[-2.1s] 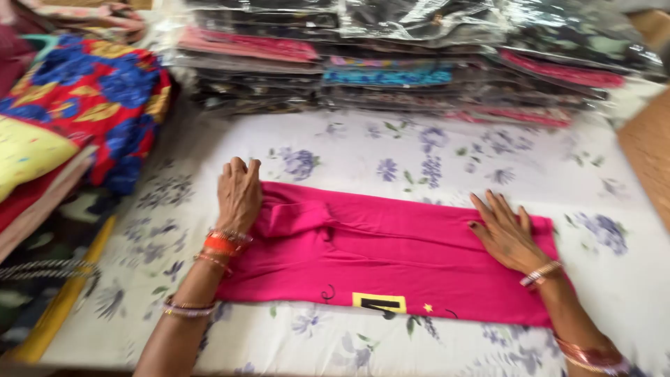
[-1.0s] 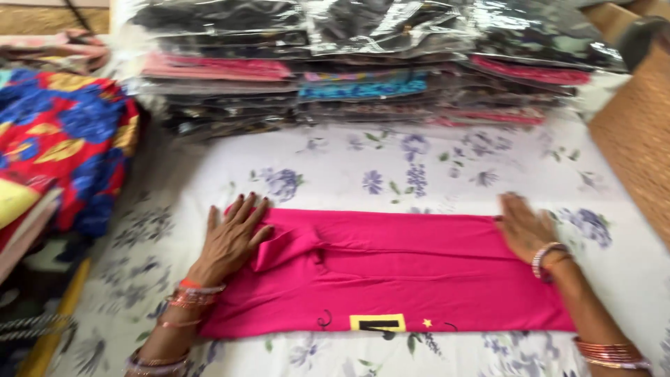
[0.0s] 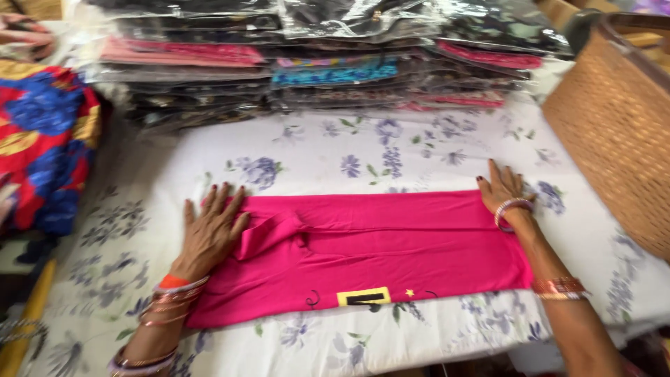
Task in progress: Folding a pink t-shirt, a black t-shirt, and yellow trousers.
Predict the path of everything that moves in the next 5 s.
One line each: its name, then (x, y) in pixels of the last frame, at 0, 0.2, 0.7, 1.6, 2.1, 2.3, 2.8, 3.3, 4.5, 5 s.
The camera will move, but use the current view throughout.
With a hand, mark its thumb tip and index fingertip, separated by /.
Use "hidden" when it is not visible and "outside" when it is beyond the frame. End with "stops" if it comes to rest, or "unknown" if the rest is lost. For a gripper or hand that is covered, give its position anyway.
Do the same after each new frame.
pink t-shirt with yellow print: (361, 254) (361, 254) (354, 252) (366, 241) (366, 241) (366, 241) (357, 249) (371, 250) (285, 252) (289, 259)
left hand: (246, 217)/(239, 187) (236, 213)/(229, 183) (212, 198)/(219, 183) (264, 234)/(260, 196) (268, 235)/(264, 199) (264, 232)/(259, 196) (283, 192)/(290, 173) (355, 208)/(352, 193) (21, 315)/(75, 260) (169, 312)/(179, 281)
right hand: (479, 179)/(490, 160) (407, 186)/(400, 166) (266, 243)/(255, 215) (295, 273)/(276, 232) (488, 209)/(497, 186) (499, 209)/(517, 208) (482, 215)/(506, 218) (489, 216)/(503, 211) (233, 213)/(237, 204) (248, 222)/(236, 215)

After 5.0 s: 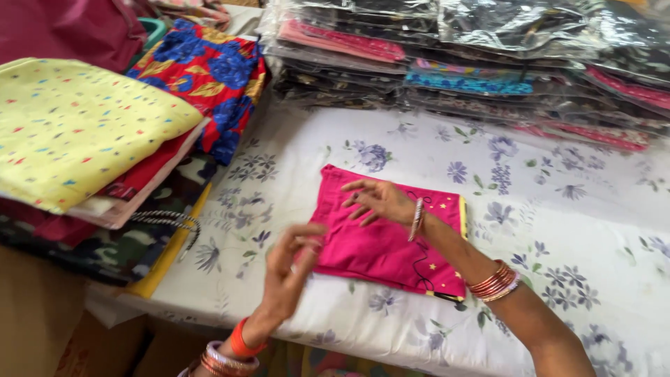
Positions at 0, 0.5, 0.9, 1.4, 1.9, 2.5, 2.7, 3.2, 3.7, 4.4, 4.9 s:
pink t-shirt with yellow print: (389, 236) (369, 233) (392, 226) (429, 230) (438, 229) (438, 229) (438, 229) (438, 229) (437, 241) (451, 201) (466, 175)
left hand: (303, 244)/(310, 224) (454, 322)/(460, 297) (475, 279)/(485, 267) (478, 259)/(471, 222) (399, 262)/(380, 211) (409, 266)/(385, 215) (444, 232)/(420, 193) (372, 183)/(368, 160) (374, 191)/(367, 173) (384, 142)/(389, 138) (388, 169)/(390, 168)
right hand: (356, 197)/(344, 190) (440, 202)/(446, 186) (462, 185)/(463, 167) (490, 205)/(497, 178) (485, 259)/(485, 221) (512, 300)/(499, 260) (498, 248)/(490, 218) (475, 205)/(488, 177) (485, 211)/(502, 188) (520, 177)/(526, 149) (527, 203)/(525, 190)

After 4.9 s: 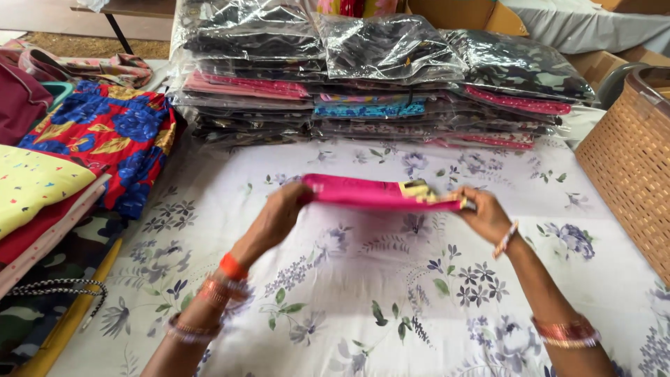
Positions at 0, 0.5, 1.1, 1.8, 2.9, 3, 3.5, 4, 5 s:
pink t-shirt with yellow print: (382, 195) (370, 246) (370, 246) (370, 246) (370, 246) (370, 246) (370, 246) (370, 254) (398, 245)
left hand: (309, 198)/(311, 197) (295, 267)/(319, 265) (357, 278)/(354, 239) (348, 215)/(335, 189) (355, 222)/(328, 193) (357, 225)/(334, 194) (368, 281)/(361, 242) (397, 362)/(410, 330) (339, 259)/(359, 240)
right hand: (450, 211)/(446, 200) (468, 275)/(440, 269) (405, 281)/(410, 238) (392, 221)/(399, 195) (401, 219)/(418, 194) (397, 225)/(416, 193) (411, 277)/(418, 238) (429, 264)/(442, 229) (442, 204)/(432, 172)

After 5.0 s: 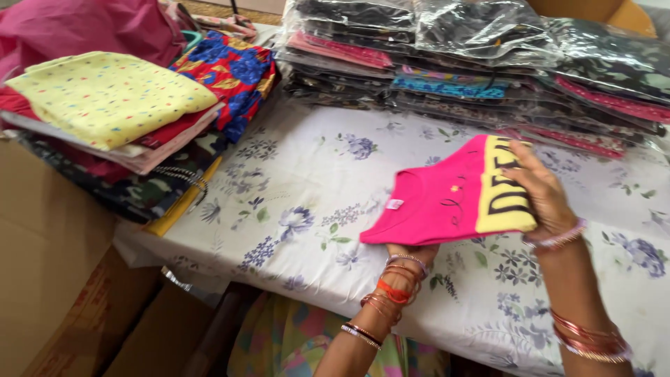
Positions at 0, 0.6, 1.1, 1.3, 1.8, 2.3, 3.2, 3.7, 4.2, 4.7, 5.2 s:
pink t-shirt with yellow print: (455, 196) (397, 172) (228, 76) (161, 52) (122, 74) (109, 76) stops
black t-shirt with green logo stripe: hidden outside outside outside outside outside hidden hidden (312, 28) (423, 138) (453, 192)
left hand: (395, 213)/(417, 201) (324, 159)/(344, 155) (160, 51)/(159, 18) (67, 8)/outside outside outside unknown
right hand: (509, 171)/(505, 145) (461, 163)/(458, 124) (287, 82)/(287, 51) (223, 58)/(217, 41) (215, 110)/(206, 85) (246, 150)/(234, 113) (363, 190)/(357, 178) (346, 200)/(339, 188) (337, 191)/(340, 146) (510, 171)/(524, 147) (607, 153)/(617, 148)

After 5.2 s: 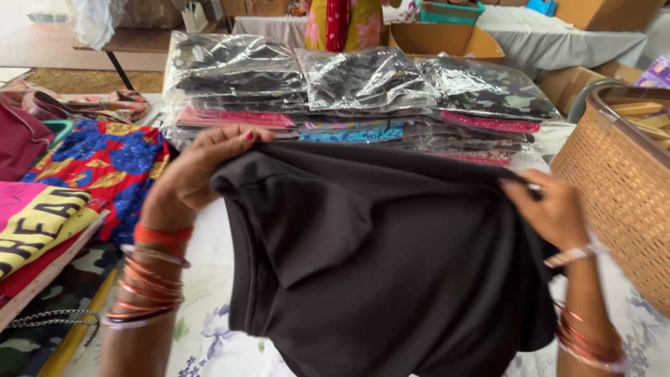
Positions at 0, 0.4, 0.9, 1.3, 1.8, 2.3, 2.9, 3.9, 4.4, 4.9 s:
black t-shirt with green logo stripe: (387, 257) (368, 240) (377, 231) (366, 254) (391, 280) (390, 291) (389, 266) (386, 265) (394, 263) (396, 257)
left hand: (249, 141)/(266, 143) (272, 214)/(258, 194) (288, 292)/(298, 275) (253, 308)/(272, 288) (300, 307)/(288, 303) (299, 239)/(299, 230) (290, 177)/(289, 175) (279, 178)/(278, 166) (283, 177)/(274, 167) (258, 224)/(237, 224)
right hand: (504, 186)/(510, 178) (439, 186)/(441, 175) (463, 276)/(461, 262) (511, 281)/(494, 270) (523, 334)/(508, 304) (465, 239)/(462, 229) (477, 182)/(476, 178) (474, 182)/(484, 178) (468, 181)/(480, 171) (467, 202)/(483, 177)

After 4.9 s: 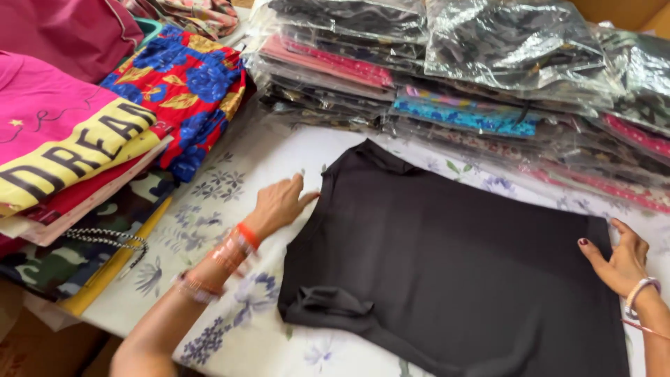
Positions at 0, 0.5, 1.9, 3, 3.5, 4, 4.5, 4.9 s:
black t-shirt with green logo stripe: (455, 272) (438, 268) (444, 290) (452, 286) stops
left hand: (318, 194)/(297, 186) (327, 336)/(339, 294) outside (374, 309)/(372, 258) (404, 269)/(411, 232) (424, 224)/(423, 194) (380, 186)/(379, 161) (385, 188)/(380, 161)
right hand: (580, 247)/(617, 223) outside outside (583, 353)/(597, 324) (579, 317)/(596, 289) (485, 259)/(497, 229) (558, 231)/(576, 212) (559, 235)/(576, 218)

